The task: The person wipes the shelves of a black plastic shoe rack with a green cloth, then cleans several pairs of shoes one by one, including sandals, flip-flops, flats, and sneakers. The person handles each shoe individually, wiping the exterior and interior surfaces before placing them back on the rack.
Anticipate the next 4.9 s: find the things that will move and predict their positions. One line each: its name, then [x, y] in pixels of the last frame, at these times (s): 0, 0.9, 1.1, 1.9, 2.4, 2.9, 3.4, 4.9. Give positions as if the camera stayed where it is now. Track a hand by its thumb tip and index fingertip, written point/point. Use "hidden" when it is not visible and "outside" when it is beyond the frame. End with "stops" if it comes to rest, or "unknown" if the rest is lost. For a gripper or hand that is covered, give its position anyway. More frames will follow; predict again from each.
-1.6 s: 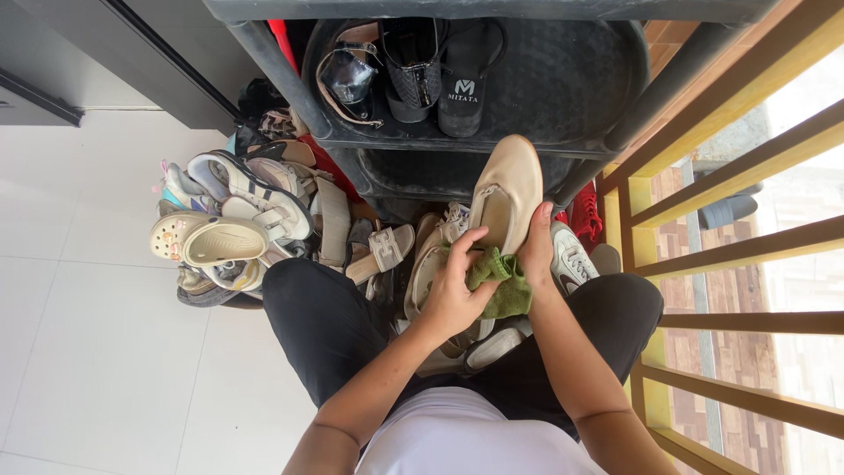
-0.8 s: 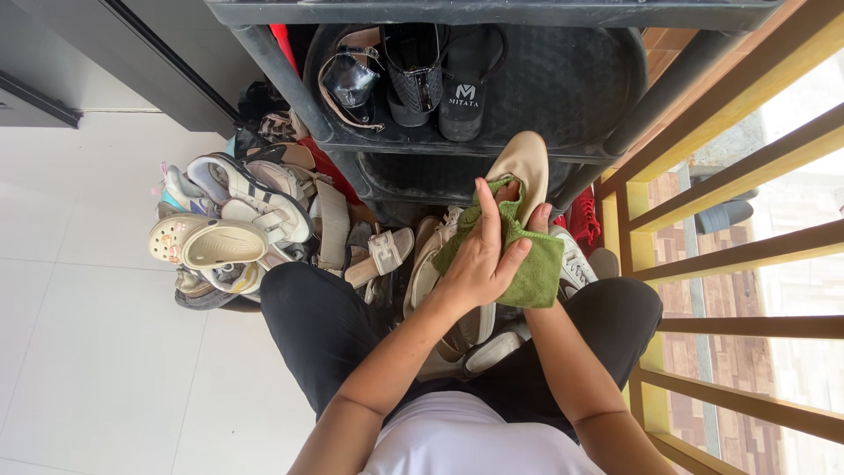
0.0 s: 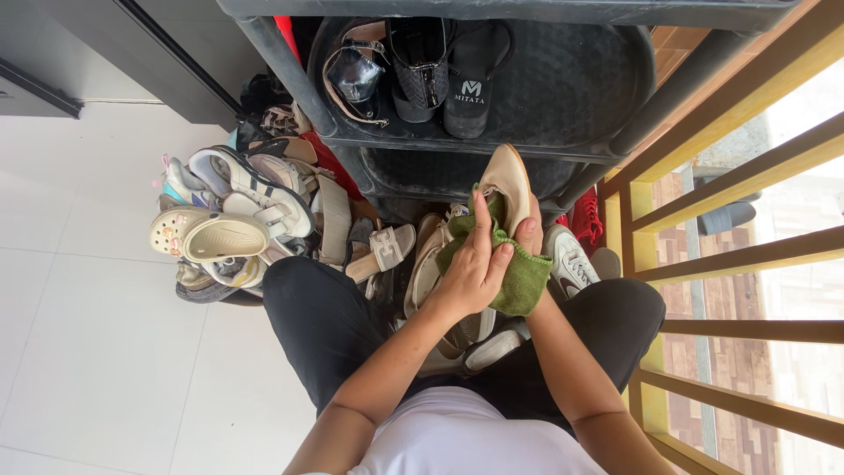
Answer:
beige ballet flat: [506, 193] [538, 204] [500, 226] [559, 198] [561, 207] [585, 195] [553, 240] [525, 256]
green cloth: [509, 267] [422, 240] [437, 201] [471, 269] [463, 261] [447, 277] [503, 263] [489, 264]
left hand: [506, 246]/[474, 196] [391, 222]/[379, 196] [420, 212]/[387, 155] [471, 278]/[466, 252] [452, 270]/[441, 217] [440, 260]/[439, 230] [500, 270]/[470, 225] [485, 287]/[483, 253]
right hand: [539, 221]/[512, 181] [596, 202]/[557, 171] [554, 205]/[511, 184] [619, 196]/[581, 160] [604, 182]/[556, 170] [644, 221]/[619, 168] [594, 287]/[556, 218] [554, 304]/[562, 237]

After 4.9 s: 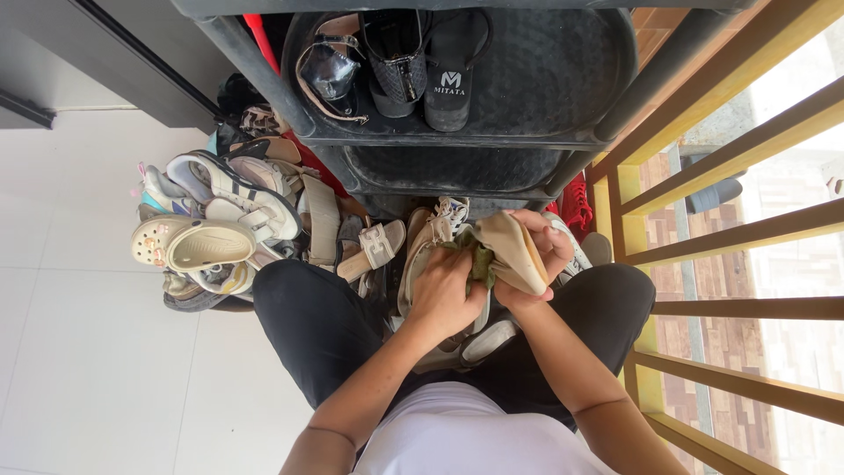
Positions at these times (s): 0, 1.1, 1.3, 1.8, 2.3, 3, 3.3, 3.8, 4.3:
beige ballet flat: [512, 251] [529, 194] [534, 193] [533, 183] [510, 200] [502, 183] [512, 161] [534, 184] [516, 185]
green cloth: [477, 260] [412, 270] [373, 245] [488, 248] [429, 271] [507, 233] [507, 215] [506, 247] [501, 252]
left hand: [474, 283]/[470, 249] [348, 244]/[367, 220] [318, 244]/[356, 204] [472, 261]/[473, 237] [403, 245]/[417, 241] [494, 259]/[489, 224] [524, 240]/[494, 177] [517, 271]/[503, 233] [497, 264]/[500, 251]
right hand: [543, 298]/[547, 230] [588, 208]/[553, 161] [592, 205]/[555, 158] [581, 200]/[542, 161] [569, 174]/[518, 156] [508, 221]/[495, 210] [514, 218]/[505, 189] [571, 208]/[555, 162] [561, 209]/[530, 167]

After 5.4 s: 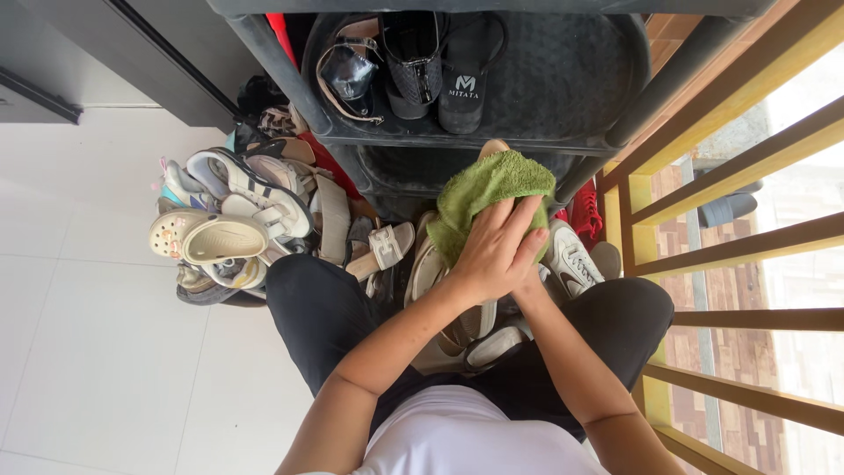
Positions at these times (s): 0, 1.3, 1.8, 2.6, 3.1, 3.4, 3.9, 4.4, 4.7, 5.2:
beige ballet flat: [494, 150] [498, 234] [554, 194] [517, 92] [526, 73] [509, 97] stops
green cloth: [491, 198] [464, 190] [501, 240] [486, 189] [470, 204] [461, 233] [459, 246] [449, 234] [454, 246] [415, 270]
white lace-up sneaker: hidden hidden hidden [524, 242] [524, 242] [524, 242] [521, 261] [502, 216] [509, 244] [456, 244]
left hand: [543, 226]/[537, 183] [430, 169]/[457, 159] [493, 250]/[504, 255] [486, 162]/[492, 152] [459, 192]/[466, 179] [450, 229]/[457, 211] [446, 239]/[452, 226] [452, 243]/[459, 234] [447, 237]/[450, 228] [432, 244]/[443, 242]
right hand: [508, 231]/[500, 201] [539, 213]/[503, 196] [603, 205]/[566, 172] [535, 154]/[546, 130] [518, 129]/[543, 104] [561, 202]/[573, 187] [528, 265]/[547, 269] [521, 233]/[530, 223] [459, 250]/[462, 225] [453, 264]/[452, 236]

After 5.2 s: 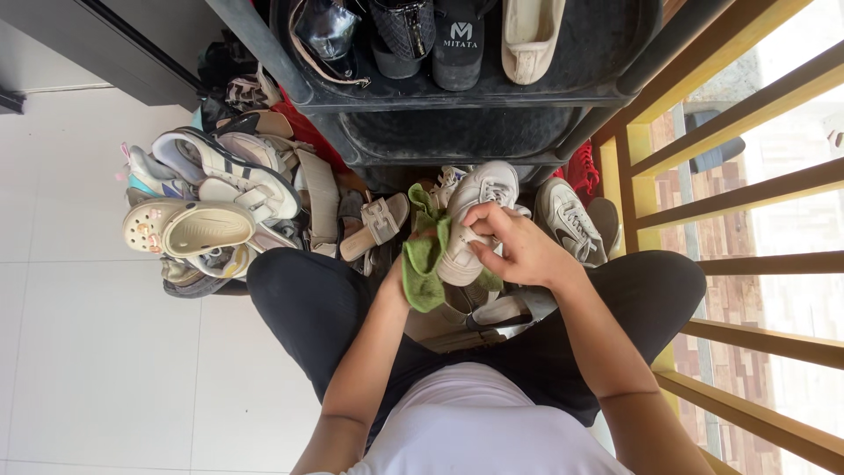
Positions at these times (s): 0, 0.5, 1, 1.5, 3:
green cloth: [423, 251] [411, 242] [419, 245] [416, 241] [378, 222]
white lace-up sneaker: [475, 222] [434, 180] [456, 191] [451, 214] [479, 186]
left hand: [439, 222]/[449, 219] [436, 238]/[430, 216] [454, 262]/[452, 248] [427, 241]/[419, 223] [406, 225]/[397, 214]
right hand: [472, 243]/[468, 212] [492, 229]/[483, 214] [498, 250]/[506, 213] [491, 255]/[506, 251] [506, 227]/[491, 204]

